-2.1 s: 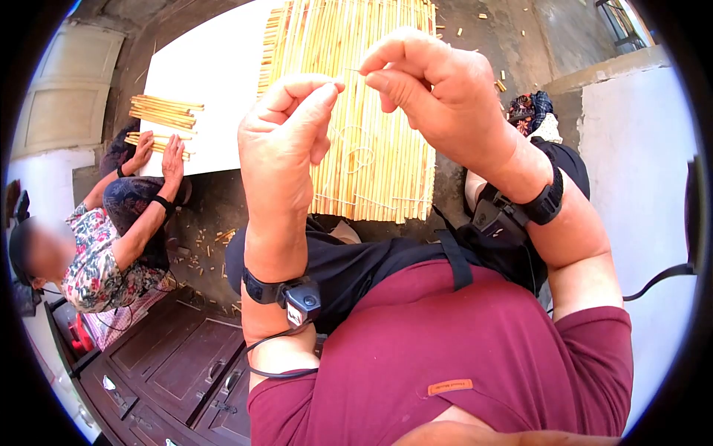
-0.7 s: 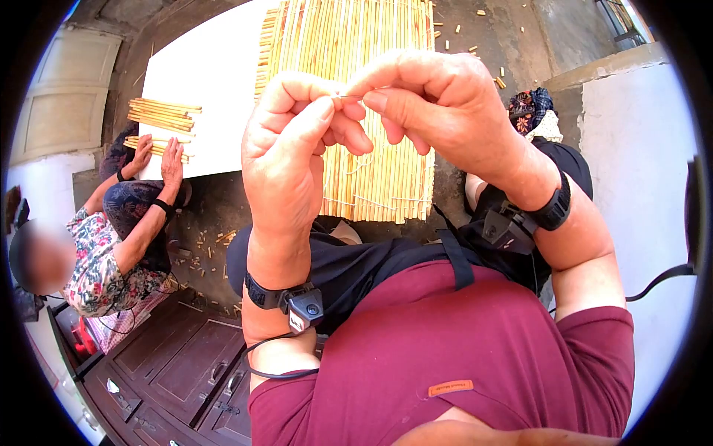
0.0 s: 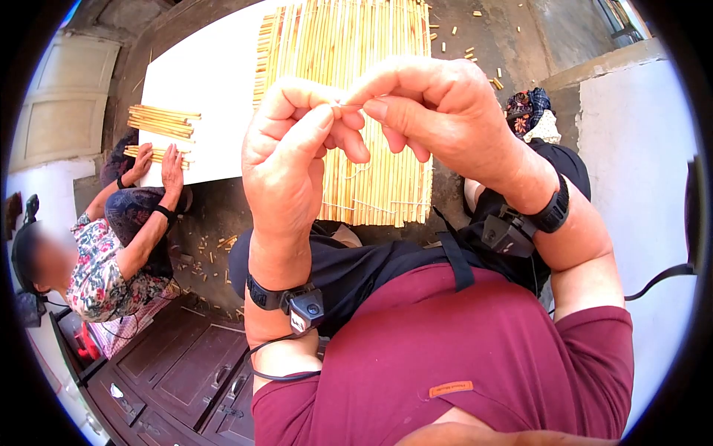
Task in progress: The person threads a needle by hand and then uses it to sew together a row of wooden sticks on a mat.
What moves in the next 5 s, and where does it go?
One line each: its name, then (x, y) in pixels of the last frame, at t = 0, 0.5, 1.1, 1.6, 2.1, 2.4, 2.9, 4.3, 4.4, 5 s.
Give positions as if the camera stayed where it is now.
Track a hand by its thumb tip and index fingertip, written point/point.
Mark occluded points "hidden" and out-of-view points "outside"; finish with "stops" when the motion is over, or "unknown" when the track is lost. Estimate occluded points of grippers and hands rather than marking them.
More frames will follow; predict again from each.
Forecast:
thin metal sewing needle: (354, 105) (360, 112) (359, 111) (362, 113) (365, 112) (369, 113) (370, 115) (348, 79) stops
white sewing thread: (352, 169) (355, 176) (354, 176) (356, 176) (360, 177) (363, 178) (364, 179) (351, 150) (353, 151) (362, 155)
left hand: (319, 103)/(333, 101) (333, 109)/(347, 109) (324, 107)/(341, 105) (328, 110)/(344, 106) (330, 108)/(346, 106) (334, 109)/(350, 107) (337, 110)/(355, 105) (330, 97)/(334, 90) (333, 101)/(338, 92) (349, 101)/(354, 97)
right hand: (373, 103)/(358, 106) (377, 111)/(365, 112) (378, 108)/(364, 109) (379, 109)/(366, 111) (385, 110)/(369, 112) (388, 110)/(373, 114) (387, 111)/(376, 116) (356, 81)/(355, 88) (358, 81)/(357, 87) (360, 80)/(361, 82)

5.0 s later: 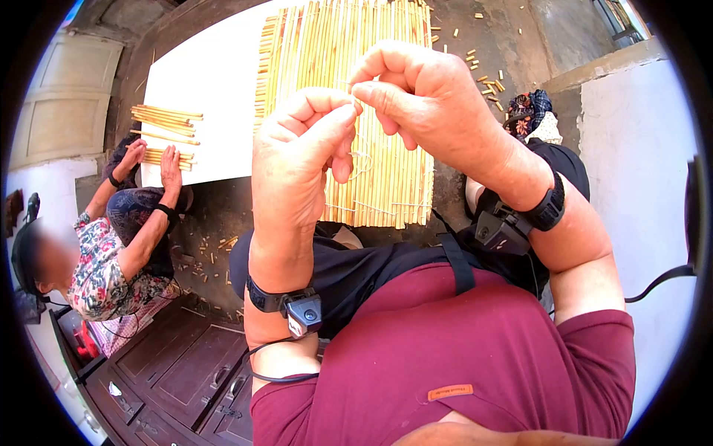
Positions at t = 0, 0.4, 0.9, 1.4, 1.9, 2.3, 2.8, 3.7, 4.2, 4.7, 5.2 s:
thin metal sewing needle: (350, 85) (370, 52) (347, 82) (348, 86) (348, 84) (347, 84) (349, 84) (361, 74) (356, 96) (360, 82) (355, 98)
left hand: (348, 105)/(354, 101) (333, 98)/(345, 95) (326, 93)/(337, 81) (326, 98)/(336, 85) (328, 95)/(339, 83) (326, 98)/(340, 80) (328, 96)/(341, 82) (352, 105)/(347, 91) (329, 97)/(338, 81) (337, 98)/(342, 93) (336, 100)/(340, 94)
right hand: (360, 84)/(361, 85) (378, 72)/(372, 69) (363, 102)/(364, 104) (361, 105)/(362, 108) (361, 103)/(363, 106) (363, 101)/(364, 104) (362, 100)/(364, 103) (376, 79)/(378, 87) (369, 95)/(368, 101) (373, 93)/(374, 92) (369, 95)/(365, 91)

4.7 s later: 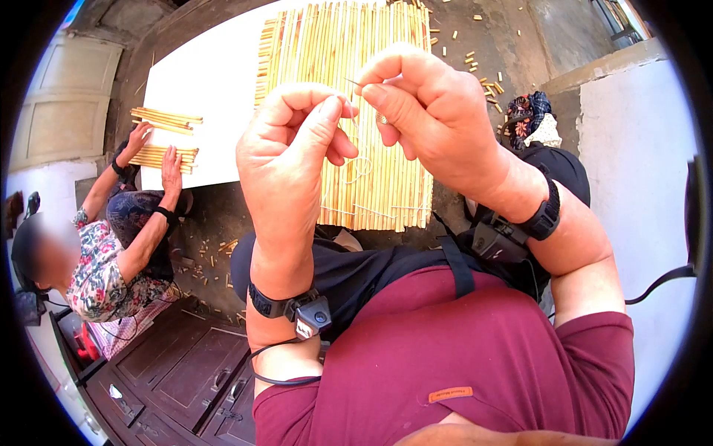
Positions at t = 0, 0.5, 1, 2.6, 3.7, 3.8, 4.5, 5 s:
thin metal sewing needle: (355, 83) (351, 98) (352, 99) (357, 107) (360, 114) (360, 114) (367, 126) (365, 118)
white sewing thread: (359, 163) (357, 164) (358, 164) (362, 168) (364, 167) (365, 167) (368, 167) (372, 170)
left hand: (332, 98)/(337, 93) (331, 100)/(335, 94) (331, 100)/(335, 94) (333, 109)/(339, 99) (334, 115)/(341, 106) (335, 116)/(341, 106) (348, 126)/(353, 122) (340, 119)/(348, 119)
right hand: (369, 92)/(370, 92) (365, 95)/(360, 91) (370, 96)/(359, 90) (379, 102)/(366, 100) (380, 107)/(372, 105) (381, 108)/(373, 105) (382, 115)/(375, 111) (377, 117)/(379, 113)

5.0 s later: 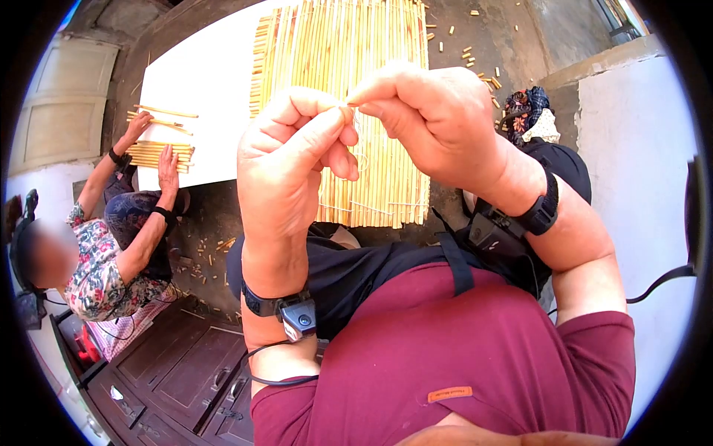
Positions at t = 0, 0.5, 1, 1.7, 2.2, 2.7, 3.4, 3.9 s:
thin metal sewing needle: (354, 106) (349, 104) (345, 105) (347, 92) (348, 85) (338, 75) (339, 73) (337, 79)
white sewing thread: (362, 158) (363, 158) (361, 159) (351, 171) (354, 160) (345, 147) stops
left hand: (330, 108)/(338, 107) (326, 107)/(337, 108) (319, 103)/(330, 104) (320, 105)/(328, 98) (339, 100)/(340, 94) (318, 85)/(323, 78) (315, 79)/(322, 71) (313, 82)/(323, 72)
right hand: (366, 105)/(368, 101) (363, 101)/(369, 99) (356, 102)/(360, 102) (370, 76)/(359, 73) (356, 85)/(357, 87) (346, 69)/(348, 71) (361, 74)/(352, 77) (357, 72)/(346, 76)

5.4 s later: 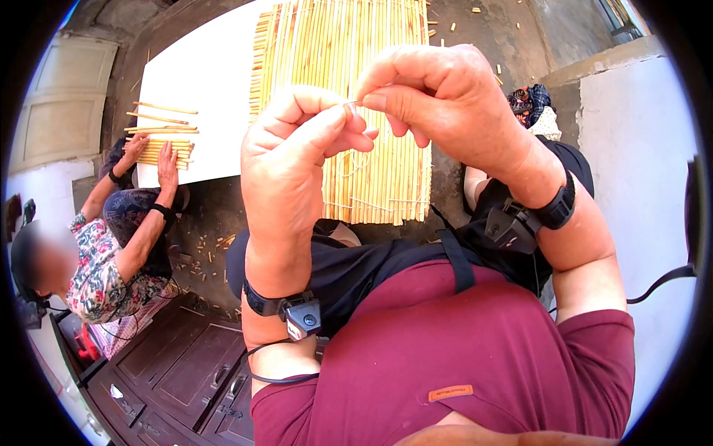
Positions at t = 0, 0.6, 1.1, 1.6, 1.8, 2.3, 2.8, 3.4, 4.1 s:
thin metal sewing needle: (355, 101) (355, 112) (357, 108) (355, 98) (357, 96) (356, 103) (356, 106) (356, 93) (368, 69)
white sewing thread: (355, 163) (353, 173) (354, 174) (357, 171) (359, 171) (360, 171) (361, 170) (362, 168) (363, 139)
left hand: (332, 104)/(343, 105) (331, 117)/(345, 116) (329, 113)/(344, 115) (327, 105)/(343, 109) (334, 104)/(346, 107) (331, 103)/(344, 106) (330, 102)/(343, 106) (343, 96)/(352, 101) (342, 92)/(373, 99)
right hand: (375, 91)/(366, 92) (372, 108)/(367, 110) (375, 94)/(374, 101) (371, 93)/(371, 101) (371, 92)/(371, 99) (372, 99)/(374, 103) (371, 100)/(371, 108) (368, 82)/(369, 92) (381, 59)/(370, 80)

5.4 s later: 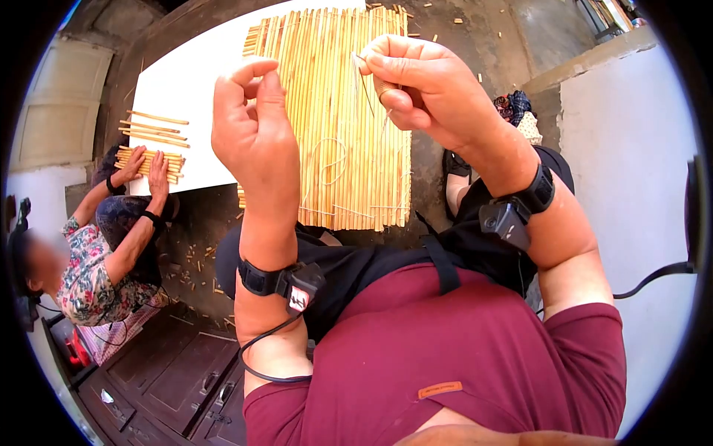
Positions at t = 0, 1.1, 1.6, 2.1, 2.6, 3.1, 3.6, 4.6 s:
thin metal sewing needle: (361, 57) (340, 84) (344, 84) (349, 83) (353, 82) (354, 81) (355, 81) (346, 104)
white sewing thread: (332, 154) (353, 135) (354, 142) (334, 152) (347, 156) (338, 169) (337, 172) (339, 166)
left hand: (275, 73)/(273, 56) (332, 87)/(336, 89) (332, 89)/(336, 90) (324, 96)/(329, 91) (332, 102)/(333, 98) (333, 109)/(345, 104) (337, 113)/(349, 108) (342, 108)/(345, 108)
right hand: (374, 53)/(363, 73) (347, 92)/(366, 90) (359, 85)/(362, 84) (393, 47)/(380, 46) (360, 89)/(363, 106) (364, 85)/(364, 102) (364, 81)/(362, 97) (359, 100)/(361, 97)

